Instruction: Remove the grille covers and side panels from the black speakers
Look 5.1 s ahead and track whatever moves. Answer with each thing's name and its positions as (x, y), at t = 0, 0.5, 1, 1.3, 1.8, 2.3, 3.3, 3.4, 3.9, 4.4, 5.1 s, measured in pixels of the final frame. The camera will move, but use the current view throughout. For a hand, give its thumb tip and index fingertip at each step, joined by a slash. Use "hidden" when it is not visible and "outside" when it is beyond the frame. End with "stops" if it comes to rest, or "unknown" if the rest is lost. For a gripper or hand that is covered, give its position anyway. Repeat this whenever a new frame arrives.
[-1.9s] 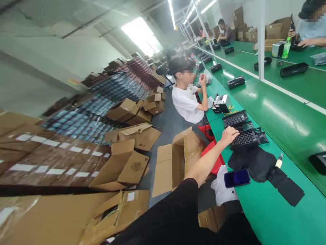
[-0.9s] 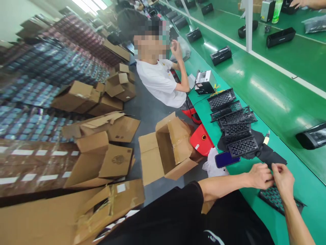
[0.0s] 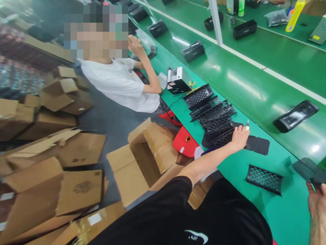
black perforated grille cover: (264, 180) (264, 180) (265, 179) (262, 179) (276, 190) (278, 193) (279, 194) (279, 194) (279, 193) (280, 192) (279, 190)
black fabric liner: (310, 171) (285, 193) (270, 179) (266, 179) (286, 195) (289, 200) (290, 199) (289, 198) (291, 197) (292, 195) (290, 191)
left hand: (244, 137)/(248, 133) (278, 186)/(275, 179) (256, 173)/(257, 167) (252, 164)/(251, 162) (269, 173)/(262, 167) (268, 175)/(264, 168) (266, 177)/(265, 168) (266, 177)/(265, 168) (268, 177)/(266, 168) stops
right hand: (314, 181)/(321, 188) (300, 197)/(284, 190) (275, 178)/(278, 183) (278, 177)/(280, 178) (295, 197)/(298, 198) (300, 205)/(302, 205) (301, 206)/(303, 206) (301, 206)/(303, 206) (302, 206)/(304, 205) (302, 206)/(305, 204) (294, 209)/(295, 201)

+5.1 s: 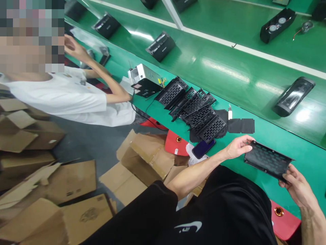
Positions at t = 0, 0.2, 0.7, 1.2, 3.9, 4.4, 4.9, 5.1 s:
black perforated grille cover: (268, 161) (268, 160) (268, 160) (267, 159) (261, 124) (270, 137) (271, 135) (272, 131)
black speaker: (294, 97) (294, 97) (294, 97) (294, 97) (268, 124) (253, 154) (248, 155) (250, 157)
left hand: (255, 150)/(254, 143) (255, 150)/(254, 143) (255, 149)/(254, 143) (255, 149)/(254, 142) (254, 113)/(271, 119) (269, 121)/(287, 124) (272, 117)/(282, 119) (274, 117)/(279, 113)
right hand: (281, 173)/(283, 167) (285, 173)/(282, 165) (283, 169)/(283, 169) (285, 167)/(284, 170) (289, 134)/(307, 114) (280, 143)/(312, 119) (280, 149)/(313, 123) (273, 149)/(316, 137)

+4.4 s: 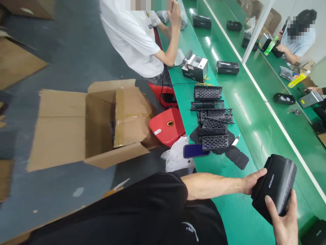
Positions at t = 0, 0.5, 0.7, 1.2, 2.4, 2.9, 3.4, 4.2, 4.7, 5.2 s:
black perforated grille cover: (259, 185) (261, 184) (264, 181) (266, 204) (252, 220) (246, 218) (241, 219) (246, 212) hidden hidden
black speaker: (276, 189) (276, 185) (280, 185) (282, 209) (267, 217) (260, 217) (246, 220) (250, 210) hidden hidden
black perforated grille cover: (215, 142) (215, 142) (215, 142) (215, 142) (215, 142) (215, 142) (215, 142) (215, 142) (216, 144) (232, 211)
left hand: (267, 172)/(275, 184) (272, 171)/(274, 177) (274, 172)/(274, 171) (276, 180)/(292, 167) (251, 202)/(260, 176) (252, 192)/(255, 177) (243, 200)/(246, 181) (244, 195)/(245, 175) (212, 140)/(210, 140) (234, 205)/(232, 201)
right hand: (267, 195)/(292, 192) (265, 201)/(293, 196) (260, 196)/(293, 208) (273, 232)/(299, 228) (261, 241)/(285, 233) (262, 236)/(269, 230) (254, 234)/(249, 228) (249, 233)/(248, 222) unknown

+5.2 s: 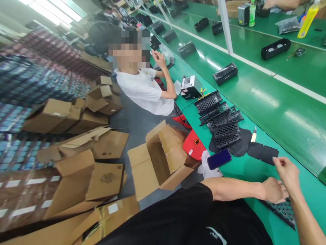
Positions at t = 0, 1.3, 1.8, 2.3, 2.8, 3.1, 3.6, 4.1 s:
black perforated grille cover: (281, 209) (277, 204) (277, 204) (278, 204) (279, 202) (283, 205) (284, 207) (284, 208)
black fabric liner: (263, 153) outside (287, 208) (279, 203) (279, 202) (284, 204) (284, 208) (285, 208)
left hand: (284, 200)/(280, 196) (269, 157)/(269, 144) (276, 203)/(279, 203) (266, 191)/(267, 184) (270, 186)/(267, 184) (275, 183)/(267, 177) (276, 187)/(270, 179) (273, 190)/(271, 180)
right hand: (275, 158)/(276, 164) outside (294, 214)/(288, 205) (289, 206)/(292, 210) (295, 208)/(299, 208) (302, 218)/(303, 212) (305, 219)/(305, 228) (306, 220)/(306, 227)

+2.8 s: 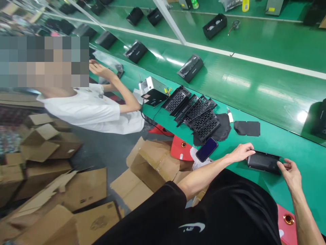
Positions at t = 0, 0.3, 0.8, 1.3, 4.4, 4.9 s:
black perforated grille cover: (265, 163) (267, 162) (266, 164) (267, 164) (280, 161) (280, 161)
black fabric liner: (265, 162) (267, 162) (266, 164) (267, 164) (281, 160) (281, 160)
black perforated grille cover: (208, 127) (208, 127) (208, 127) (208, 127) (248, 165) (245, 164)
left hand: (256, 153)/(253, 153) (256, 149)/(251, 147) (256, 151)/(252, 147) (255, 154)/(254, 147) (249, 159)/(248, 156) (241, 126)/(238, 128)
right hand: (278, 162)/(282, 160) (283, 165)/(284, 162) (284, 166)/(287, 172) (285, 165)/(287, 171) (251, 134)/(253, 138) (248, 129)/(249, 131)

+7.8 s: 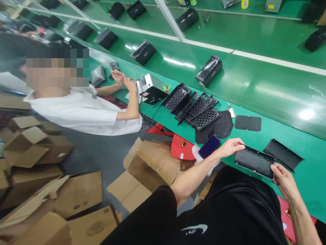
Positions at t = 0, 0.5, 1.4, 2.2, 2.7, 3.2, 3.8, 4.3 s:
black perforated grille cover: (256, 163) (264, 163) (265, 165) (261, 167) (257, 165) stops
black fabric liner: (256, 163) (264, 162) (265, 165) (261, 166) (257, 165) stops
black perforated grille cover: (206, 119) (206, 119) (206, 119) (206, 119) (206, 119) (206, 119) (238, 119) (299, 136)
left hand: (246, 147)/(242, 147) (251, 151)/(247, 146) (253, 152)/(251, 148) (249, 153)/(253, 151) (231, 136)/(231, 136) (200, 117)/(199, 116) (229, 116)/(229, 118) (265, 117)/(263, 117)
right hand: (271, 165)/(271, 167) (279, 168)/(280, 170) (278, 171)/(280, 173) (275, 174)/(277, 176) unknown

